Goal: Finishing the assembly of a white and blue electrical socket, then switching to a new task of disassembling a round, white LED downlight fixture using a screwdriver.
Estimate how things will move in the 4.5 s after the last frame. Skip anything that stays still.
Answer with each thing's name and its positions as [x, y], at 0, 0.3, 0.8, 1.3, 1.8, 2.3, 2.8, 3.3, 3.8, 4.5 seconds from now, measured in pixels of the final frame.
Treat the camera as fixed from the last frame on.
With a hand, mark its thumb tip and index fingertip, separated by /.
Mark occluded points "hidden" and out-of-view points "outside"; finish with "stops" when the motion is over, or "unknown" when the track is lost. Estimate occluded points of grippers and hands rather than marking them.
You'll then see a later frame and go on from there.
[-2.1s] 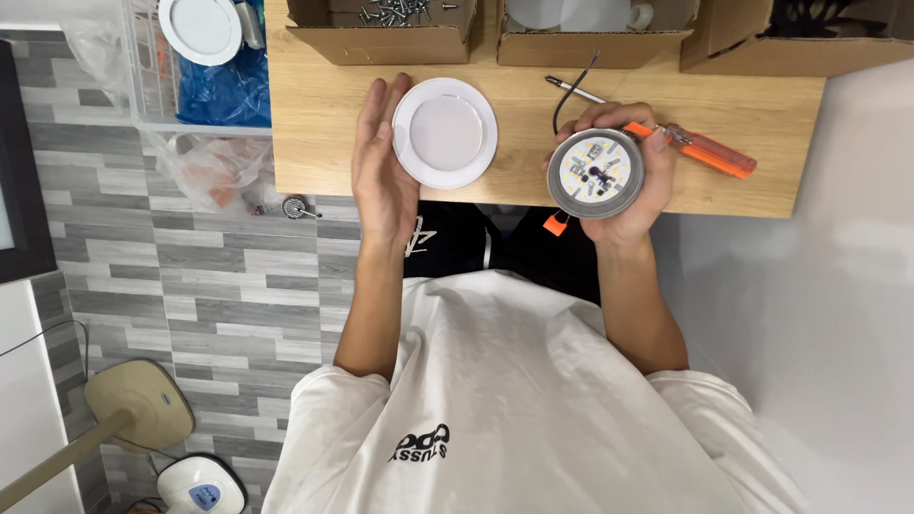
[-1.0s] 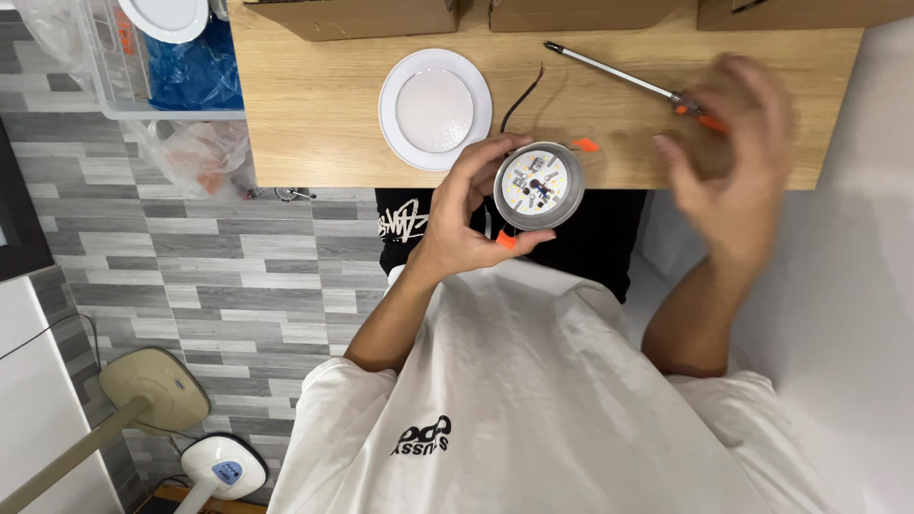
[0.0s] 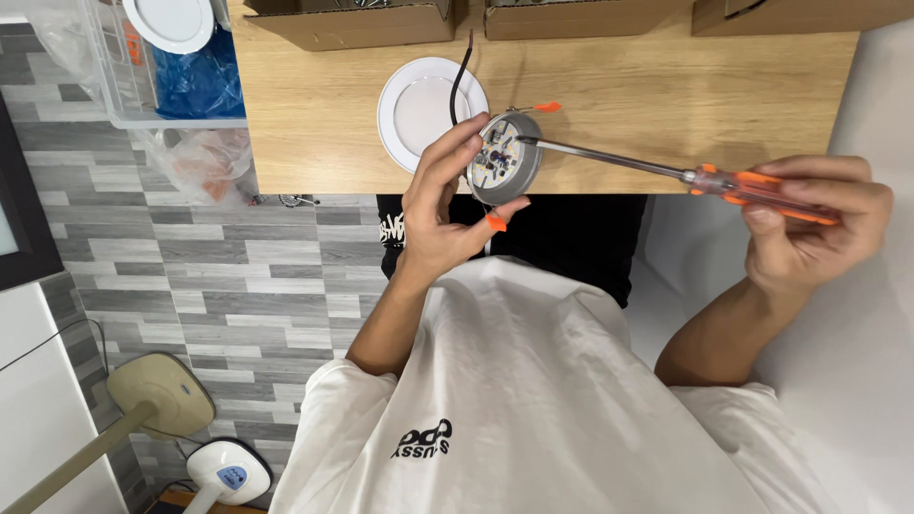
small gray downlight housing with orange clips: [503, 157] [501, 159] [502, 158] [504, 161] [493, 151] [491, 153] [503, 160] [497, 156] [505, 171] [502, 222]
orange-handled screwdriver: [703, 180] [687, 179] [682, 189] [672, 204] [679, 201] [661, 210] [664, 223] [659, 222] [674, 229] [656, 307]
left hand: [529, 211]/[479, 147] [527, 211]/[478, 150] [525, 204]/[481, 152] [522, 201]/[496, 166] [514, 196]/[473, 156] [511, 204]/[465, 159] [521, 203]/[481, 167] [518, 201]/[476, 168] [527, 215]/[484, 179] [522, 257]/[484, 237]
right hand: [758, 210]/[804, 191] [737, 202]/[782, 186] [719, 213]/[755, 204] [695, 242]/[773, 213] [716, 245]/[776, 226] [707, 250]/[756, 229] [686, 267]/[759, 235] [679, 251]/[762, 236] [702, 263]/[784, 244] [668, 342]/[777, 315]

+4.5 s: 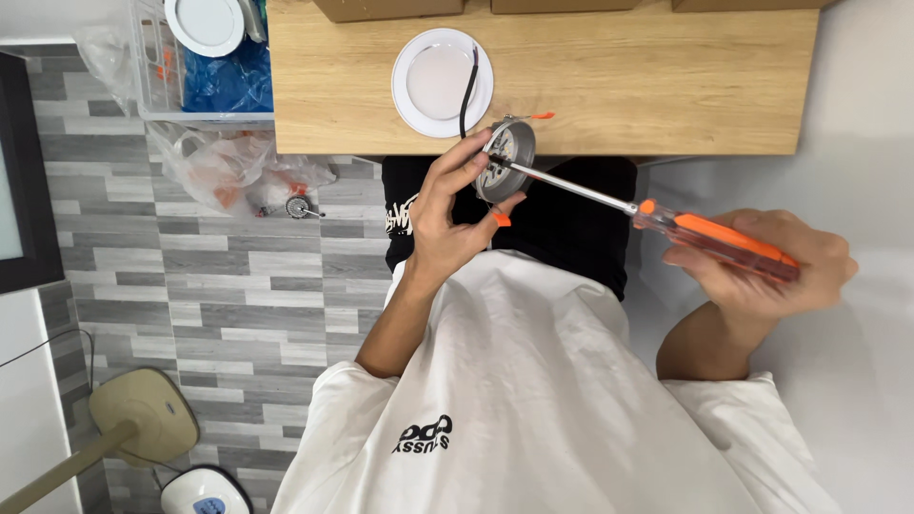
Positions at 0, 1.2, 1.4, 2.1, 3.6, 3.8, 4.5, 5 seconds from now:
small gray downlight housing with orange clips: [504, 158] [489, 212] [500, 208] [508, 187] outside outside hidden hidden
orange-handled screwdriver: [650, 214] [544, 286] [533, 254] [603, 217] [637, 86] [688, 97] [678, 58] [666, 55]
left hand: [522, 201]/[487, 167] [504, 258]/[466, 186] [517, 256]/[484, 188] [496, 229]/[491, 163] [548, 3]/outside outside unknown
right hand: [663, 260]/[763, 221] [532, 250]/[514, 224] [517, 224]/[508, 202] [579, 185]/[554, 168] [580, 111]/[612, 64] [585, 73]/[605, 75] [565, 87]/[589, 63] [565, 95]/[586, 64]

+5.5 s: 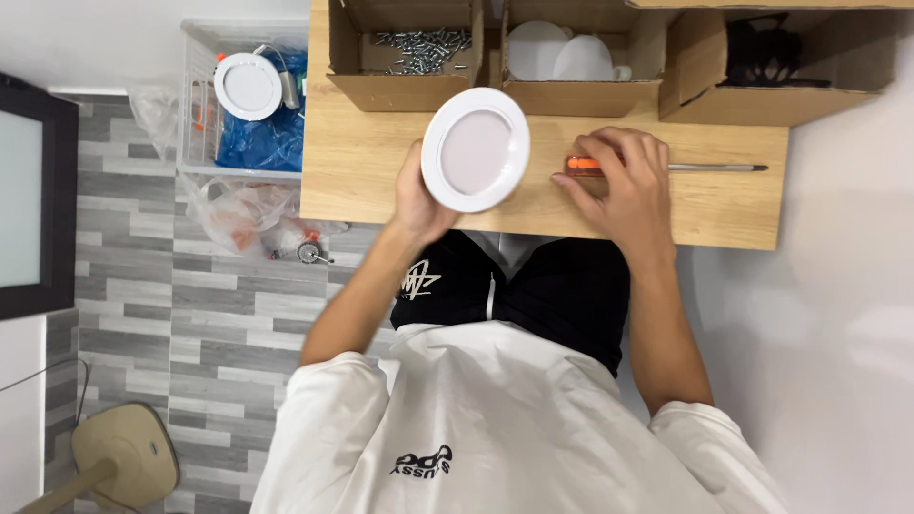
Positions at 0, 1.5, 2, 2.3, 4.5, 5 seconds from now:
small white trim ring: [476, 150] [710, 208] [632, 169] [617, 163] hidden hidden
small frosted diffuser disc: [476, 151] [543, 55] stops
left hand: [442, 145]/[475, 117] [615, 73]/[619, 8] [587, 176]/[604, 151] [565, 167]/[580, 145] unknown
right hand: [558, 183]/[581, 150] [704, 259]/[710, 248] [664, 209]/[671, 176] [650, 187]/[654, 172] [453, 203]/[450, 198] [444, 194]/[443, 190]

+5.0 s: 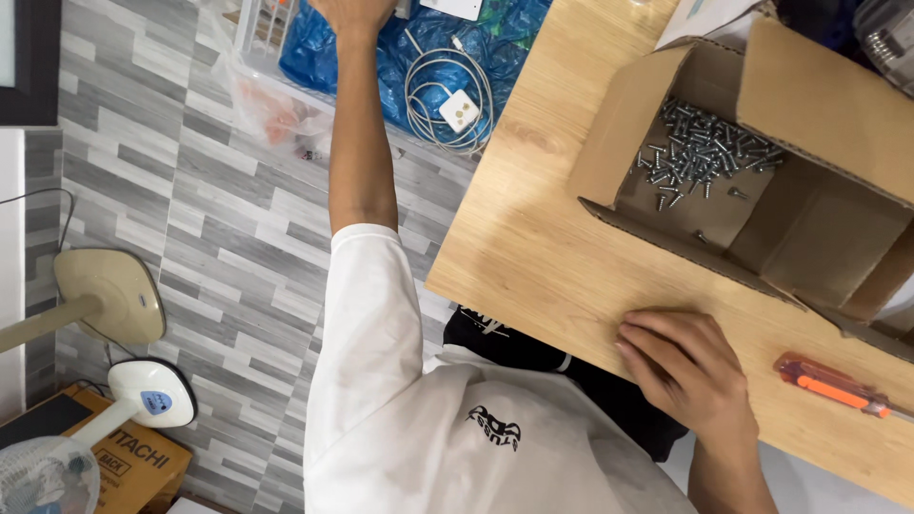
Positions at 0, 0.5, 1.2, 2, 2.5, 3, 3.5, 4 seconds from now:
large LED downlight body with driver: hidden [306, 22] [312, 267] outside outside outside outside outside
large white trim ring: hidden hidden [247, 286] outside outside outside outside outside
large frosted diffuser disc: hidden hidden hidden outside outside [849, 492] [825, 474] [873, 501]
right hand: [623, 344]/[626, 341] [624, 352]/[629, 349] [618, 430]/[626, 420] outside outside [908, 442]/[894, 388] [888, 429]/[885, 381] [913, 474]/[912, 425]

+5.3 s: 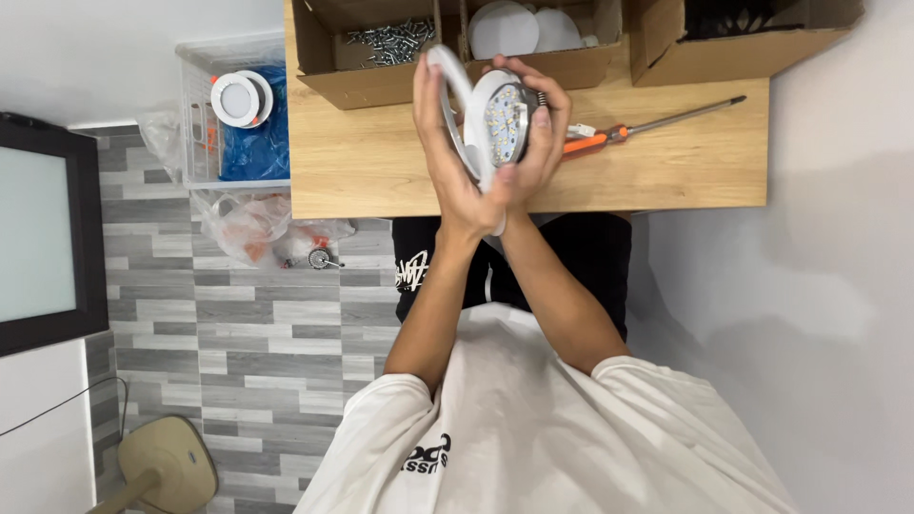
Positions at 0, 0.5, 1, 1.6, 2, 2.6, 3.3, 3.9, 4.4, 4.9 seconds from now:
orange-handled screwdriver: [623, 133] [623, 133] [623, 133] [623, 133] [623, 133] [623, 133] [635, 132] [688, 158] [709, 167] [650, 148]
large LED downlight body with driver: [506, 124] [444, 122] [439, 109] [523, 153] [523, 180] [526, 197] [459, 189] [476, 164] [502, 156] [505, 158]
large white trim ring: [460, 120] [360, 163] [366, 186] [361, 163] [372, 159] [381, 162] stops
large frosted diffuser disc: [478, 164] [433, 191] [406, 190] [391, 180] stops
left hand: [511, 168]/[436, 82] [353, 217]/[363, 157] [401, 202]/[393, 187] [389, 184]/[341, 182] [391, 186]/[319, 176] [425, 215]/[380, 183] [498, 236]/[414, 167] [506, 209]/[440, 139] [533, 197]/[476, 134] [533, 197]/[480, 136]
right hand: [539, 126]/[523, 97] [476, 131]/[465, 97] [492, 106]/[472, 77] [610, 134]/[551, 117] [592, 152]/[545, 147] [578, 164]/[542, 156] [601, 179]/[590, 136] [686, 165]/[670, 155] [792, 163]/[782, 123] [690, 143]/[744, 107]

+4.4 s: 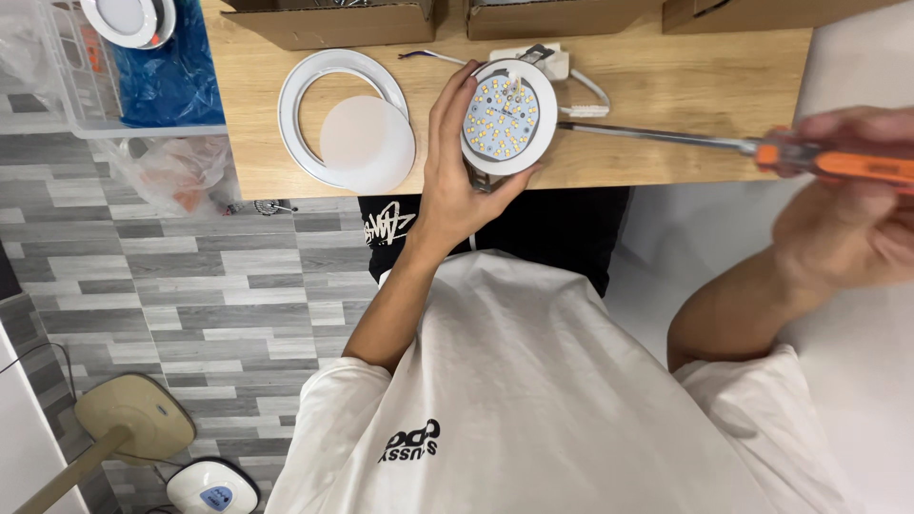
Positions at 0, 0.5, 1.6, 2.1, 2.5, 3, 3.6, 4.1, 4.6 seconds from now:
orange-handled screwdriver: [764, 151] [699, 124] [646, 151] [648, 146] [646, 143] [638, 158] [611, 156] [570, 174] [607, 120]
right hand: [900, 181]/[875, 109] [764, 132]/[851, 96] [694, 187]/[794, 127] [687, 181]/[776, 122] [674, 174]/[766, 113] [659, 179]/[800, 139] [641, 185]/[729, 142] [547, 210]/[628, 172] [621, 150]/[710, 142]

